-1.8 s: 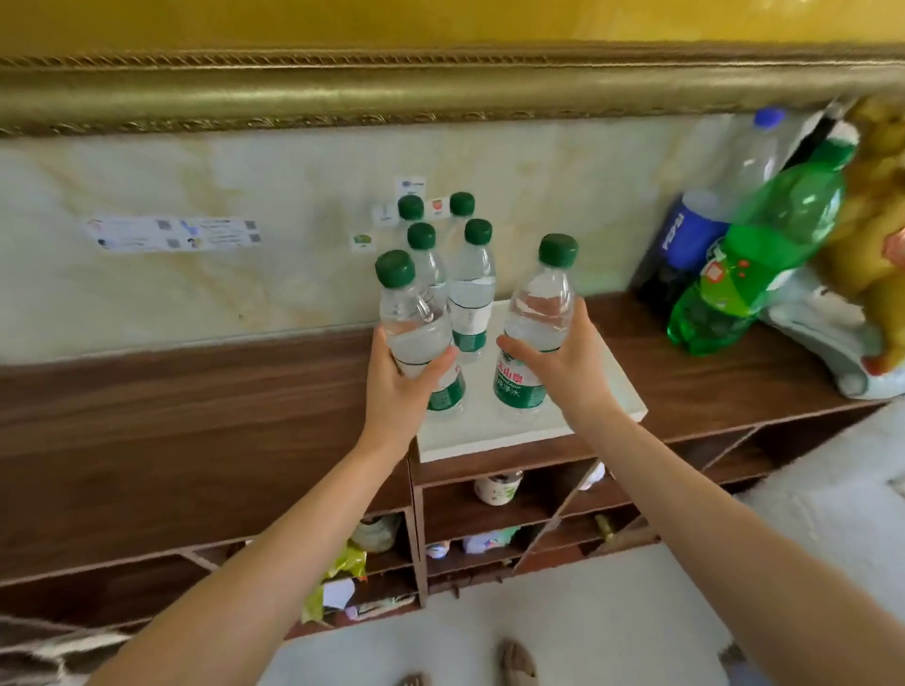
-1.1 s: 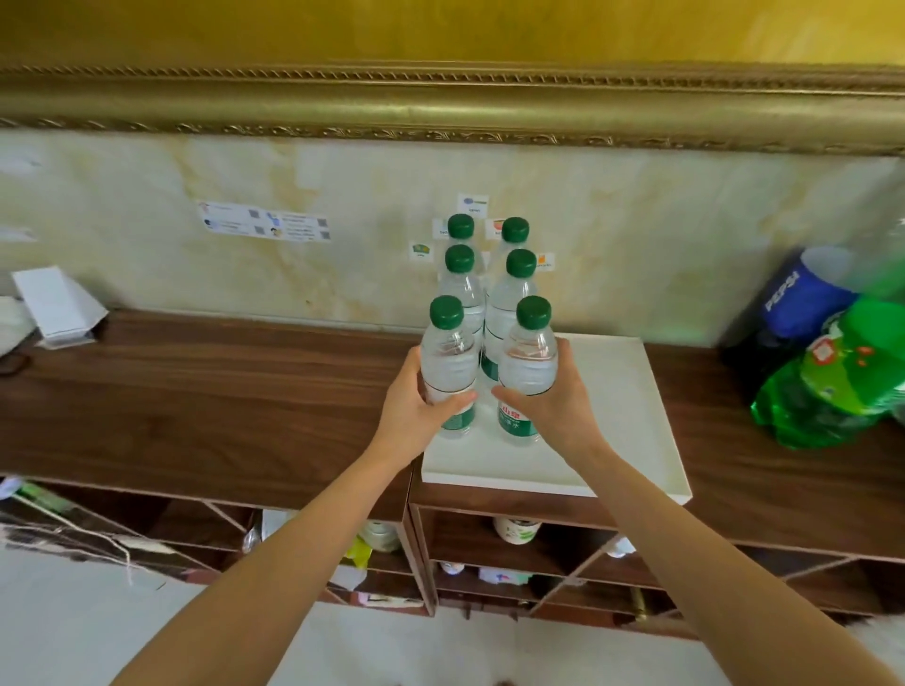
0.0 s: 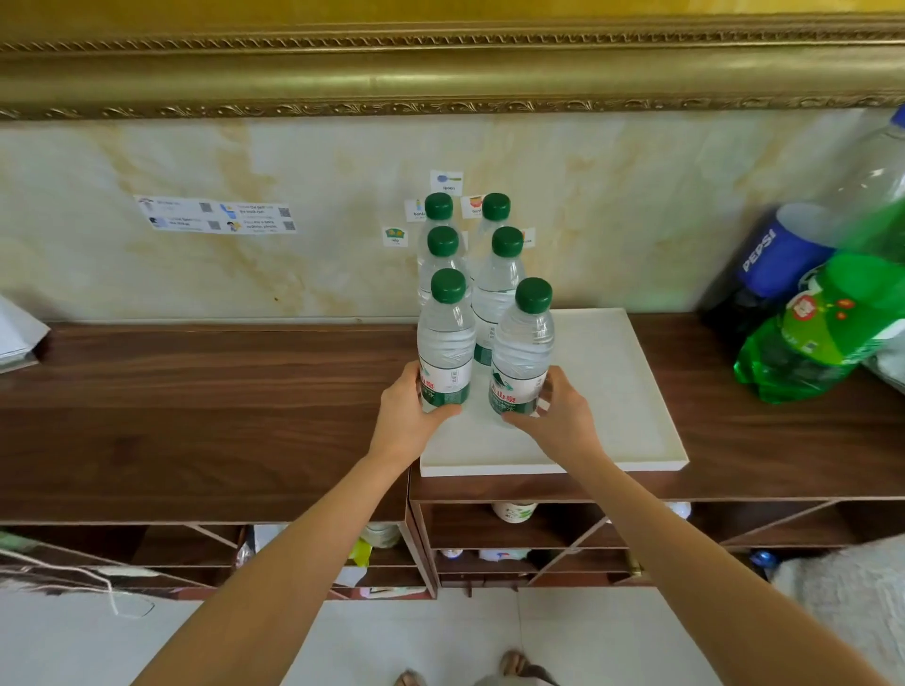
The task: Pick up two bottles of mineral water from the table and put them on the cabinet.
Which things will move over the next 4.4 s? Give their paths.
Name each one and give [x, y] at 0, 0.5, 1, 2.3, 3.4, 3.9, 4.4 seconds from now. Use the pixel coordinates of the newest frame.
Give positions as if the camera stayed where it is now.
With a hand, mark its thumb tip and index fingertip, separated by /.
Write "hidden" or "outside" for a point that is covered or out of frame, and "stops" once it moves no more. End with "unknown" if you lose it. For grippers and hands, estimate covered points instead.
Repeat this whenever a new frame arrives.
green-capped mineral water bottle: [522, 351] [504, 339] [504, 342] [504, 342] hidden hidden hidden
left hand: [462, 408]/[436, 365] [459, 409]/[436, 363] [456, 397]/[429, 350] [360, 454]/[365, 429] outside unknown
right hand: [500, 411]/[528, 376] [484, 403]/[514, 371] [485, 400]/[526, 353] [451, 444]/[459, 420] outside outside unknown

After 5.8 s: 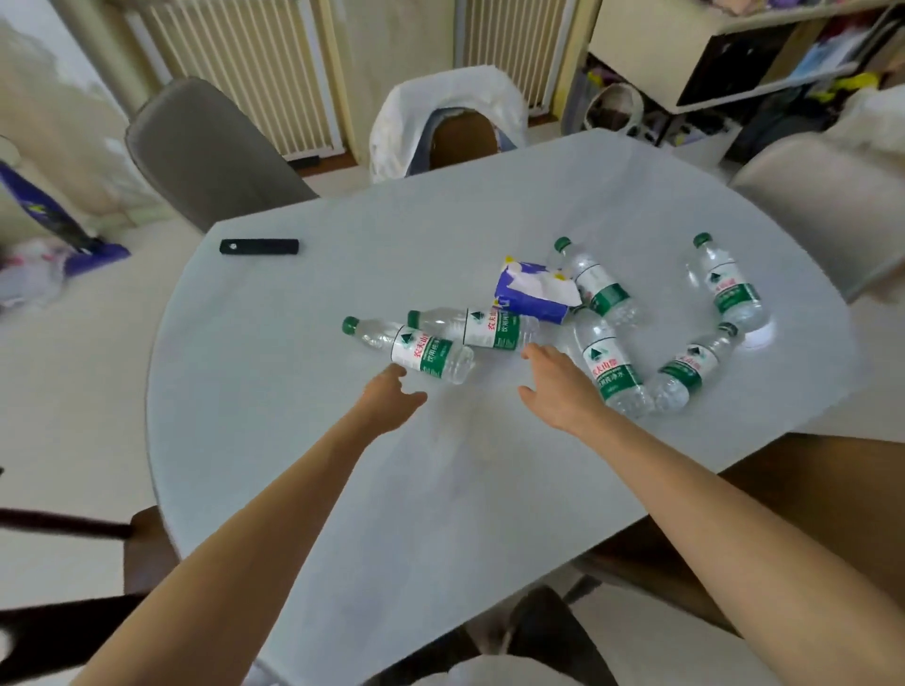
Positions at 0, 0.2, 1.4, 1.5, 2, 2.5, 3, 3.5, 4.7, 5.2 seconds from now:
green-capped mineral water bottle: [413, 349] [415, 349] [403, 386] [400, 387] [304, 445] outside hidden hidden hidden hidden
green-capped mineral water bottle: [478, 327] [468, 326] [479, 364] [482, 364] [408, 364] outside outside hidden hidden hidden
left hand: [426, 395]/[402, 371] [425, 355]/[393, 347] [421, 381]/[386, 378] [418, 379]/[386, 378] [291, 410]/[321, 407] outside unknown
right hand: [522, 383]/[526, 353] [498, 346]/[492, 310] [474, 372]/[484, 343] [474, 371]/[485, 343] [385, 320]/[368, 370] outside unknown

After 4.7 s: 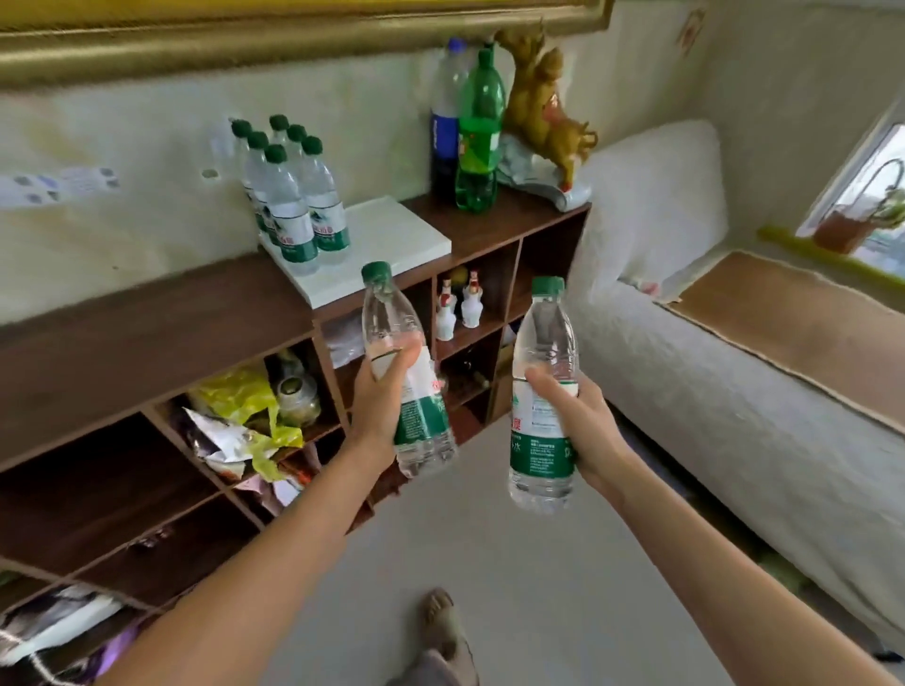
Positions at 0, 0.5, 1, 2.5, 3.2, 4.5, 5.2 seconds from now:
green-capped mineral water bottle: [406, 372] [344, 246] [306, 207] [299, 229] stops
green-capped mineral water bottle: [543, 397] [459, 234] [377, 192] [359, 213] [357, 213] [341, 222] [335, 223]
left hand: [425, 343]/[416, 345] [365, 232]/[334, 223] [338, 201]/[288, 195] [337, 255]/[300, 244] [336, 265]/[306, 258] [333, 261]/[301, 252] [332, 260]/[299, 249]
right hand: [524, 373]/[525, 371] [444, 217]/[450, 204] [368, 194]/[377, 174] [353, 225]/[359, 205] [353, 224]/[357, 204] [348, 250]/[354, 229] [340, 251]/[347, 230]

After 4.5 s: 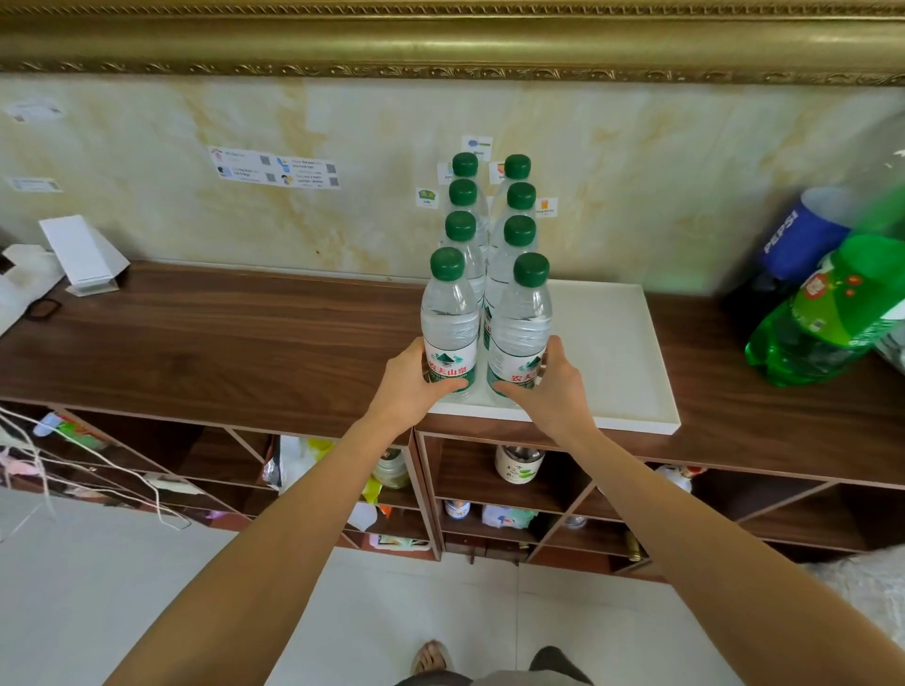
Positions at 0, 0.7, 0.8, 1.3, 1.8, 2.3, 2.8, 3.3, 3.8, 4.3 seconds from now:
green-capped mineral water bottle: [519, 328] [509, 326] [508, 326] [510, 329] [506, 343] stops
left hand: [467, 384]/[446, 344] [467, 383]/[445, 341] [467, 382]/[445, 341] [450, 376]/[426, 341] [387, 481]/[378, 469] outside outside outside unknown
right hand: [493, 382]/[526, 351] [481, 378]/[516, 347] [481, 378]/[516, 347] [507, 385]/[542, 350] [496, 461]/[495, 443] [217, 617]/[225, 598] outside outside outside outside

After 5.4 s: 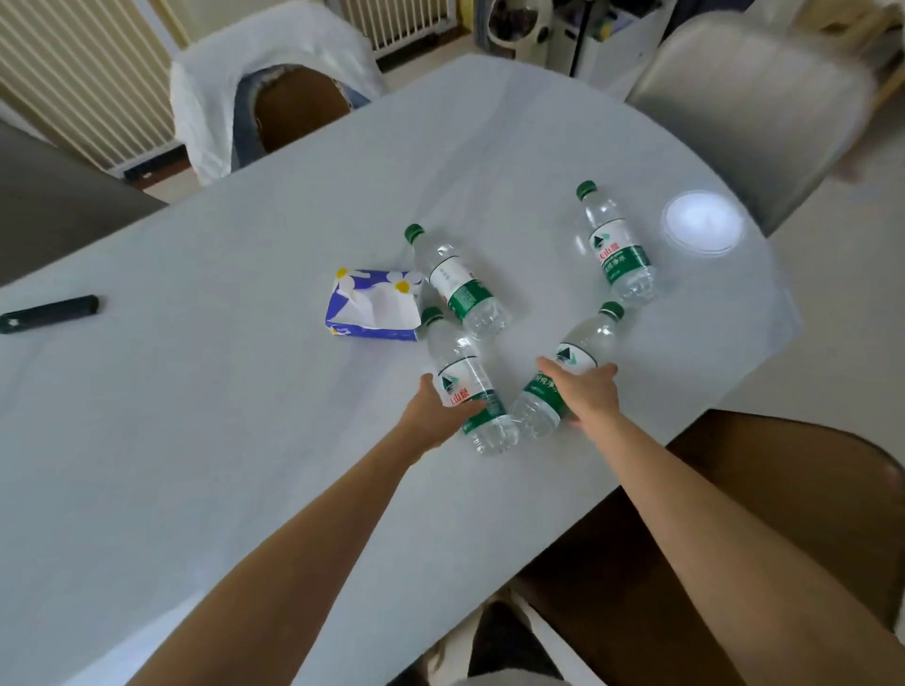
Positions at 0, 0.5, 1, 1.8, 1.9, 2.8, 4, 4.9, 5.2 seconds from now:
green-capped mineral water bottle: [465, 382] [471, 377] [440, 438] hidden hidden hidden hidden hidden hidden
green-capped mineral water bottle: [566, 372] [572, 369] [540, 407] outside outside hidden hidden hidden hidden
left hand: [481, 402]/[440, 380] [495, 378]/[440, 365] [453, 433]/[444, 421] unknown
right hand: [537, 358]/[592, 369] [544, 365]/[588, 355] [515, 413]/[538, 387] unknown

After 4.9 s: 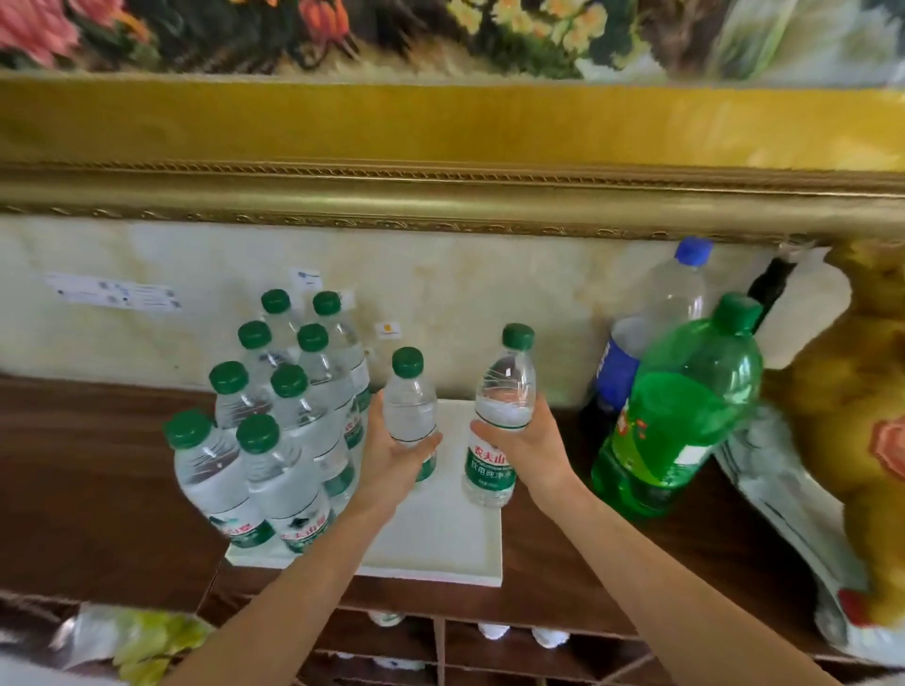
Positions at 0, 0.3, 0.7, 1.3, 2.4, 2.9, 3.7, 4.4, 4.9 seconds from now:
green-capped mineral water bottle: [412, 416] [405, 393] [403, 390] [396, 368] [385, 356] stops
green-capped mineral water bottle: [501, 417] [483, 397] [465, 386] [468, 383] [479, 370] [471, 369] [431, 361] stops
left hand: [445, 434]/[403, 384] [437, 413]/[397, 371] [430, 439]/[402, 415] [427, 435]/[392, 409] [403, 422]/[408, 404] [440, 490]/[422, 447] [442, 492]/[423, 447] [440, 492]/[422, 446] [431, 510]/[416, 488]
right hand: [470, 427]/[498, 391] [454, 415]/[480, 380] [442, 405]/[467, 370] [449, 408]/[468, 368] [453, 392]/[476, 360] [463, 418]/[478, 381] [420, 406]/[442, 376] [444, 429]/[462, 405] [490, 479]/[488, 469]

